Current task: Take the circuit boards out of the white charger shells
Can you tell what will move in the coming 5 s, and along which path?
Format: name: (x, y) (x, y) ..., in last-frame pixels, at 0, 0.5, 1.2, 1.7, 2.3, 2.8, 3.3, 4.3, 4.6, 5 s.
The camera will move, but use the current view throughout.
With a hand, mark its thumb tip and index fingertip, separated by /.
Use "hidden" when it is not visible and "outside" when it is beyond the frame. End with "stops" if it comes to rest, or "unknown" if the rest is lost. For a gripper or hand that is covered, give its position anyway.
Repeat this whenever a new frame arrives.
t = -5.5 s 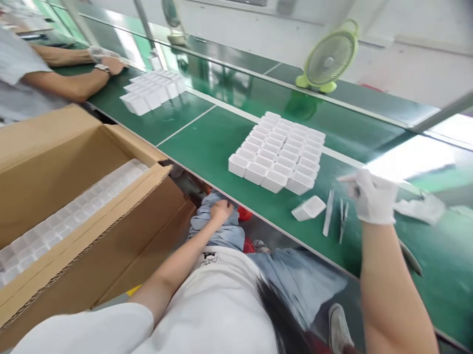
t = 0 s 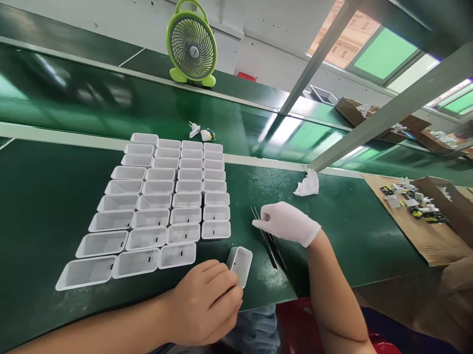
white charger shell: (239, 265) (242, 269) (249, 290) stops
silver tweezers: (265, 241) (262, 227) (261, 234) (259, 224) (249, 215) (244, 217) (244, 216) (245, 218) stops
left hand: (232, 297)/(241, 300) (235, 301)/(246, 299) (247, 334)/(247, 329) (245, 334)/(248, 328) (245, 337)/(248, 329) (245, 337)/(247, 329) (245, 336)/(247, 329) (245, 336)/(248, 328) (245, 336)/(247, 330) (245, 340)/(247, 331)
right hand: (258, 219)/(272, 225) (258, 217)/(268, 224) (262, 211)/(271, 218) (263, 224)/(262, 231) (250, 200)/(254, 200) (246, 203)/(254, 206) (245, 203)/(255, 206) (244, 205)/(254, 209) stops

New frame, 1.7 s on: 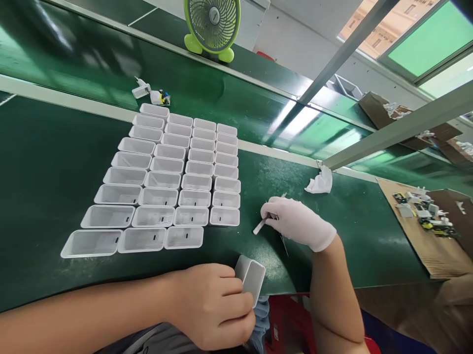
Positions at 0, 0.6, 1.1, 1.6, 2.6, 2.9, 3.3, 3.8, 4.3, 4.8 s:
silver tweezers: (268, 215) (264, 206) stops
right hand: (270, 216)/(269, 222) (264, 189)/(268, 191) (260, 193)/(267, 196) (260, 193)/(269, 196) (259, 194)/(267, 199) stops

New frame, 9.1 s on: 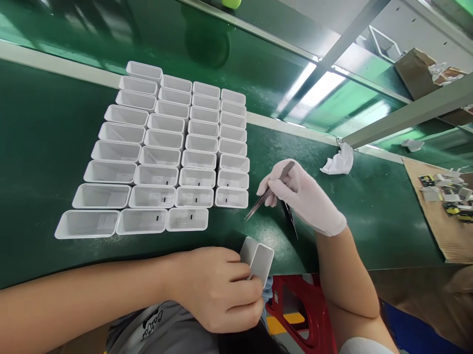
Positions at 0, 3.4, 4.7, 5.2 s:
white charger shell: (258, 260) (257, 242) (252, 245) (252, 246)
circuit board with wired white plug cap: (413, 145) (318, 141) (284, 179) (289, 175)
left hand: (256, 307)/(256, 298) (254, 243)/(259, 242) (247, 256)/(264, 232) (247, 260)/(264, 231)
right hand: (271, 177)/(277, 179) (334, 134)/(334, 135) (294, 176)/(298, 167) (292, 182)/(297, 176)

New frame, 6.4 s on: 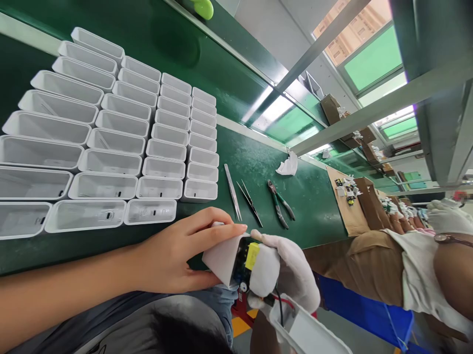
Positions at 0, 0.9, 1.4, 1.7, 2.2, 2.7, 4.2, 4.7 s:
white charger shell: (225, 258) (224, 260) (224, 259) (225, 258) (225, 251) (223, 254) hidden (230, 243)
circuit board with wired white plug cap: (251, 265) (248, 267) (246, 263) (261, 304) (246, 252) (232, 243) hidden (244, 244)
left hand: (219, 264)/(247, 231) (220, 267)/(245, 233) (222, 269)/(245, 231) (222, 268)/(248, 233) (223, 295)/(248, 228) (219, 250)/(245, 235) (208, 281)/(228, 232) (208, 283)/(232, 233)
right hand: (254, 299)/(281, 248) (248, 282)/(277, 242) (249, 277)/(275, 241) (248, 277)/(263, 241) (231, 260)/(242, 239) (223, 254)/(234, 239) unknown

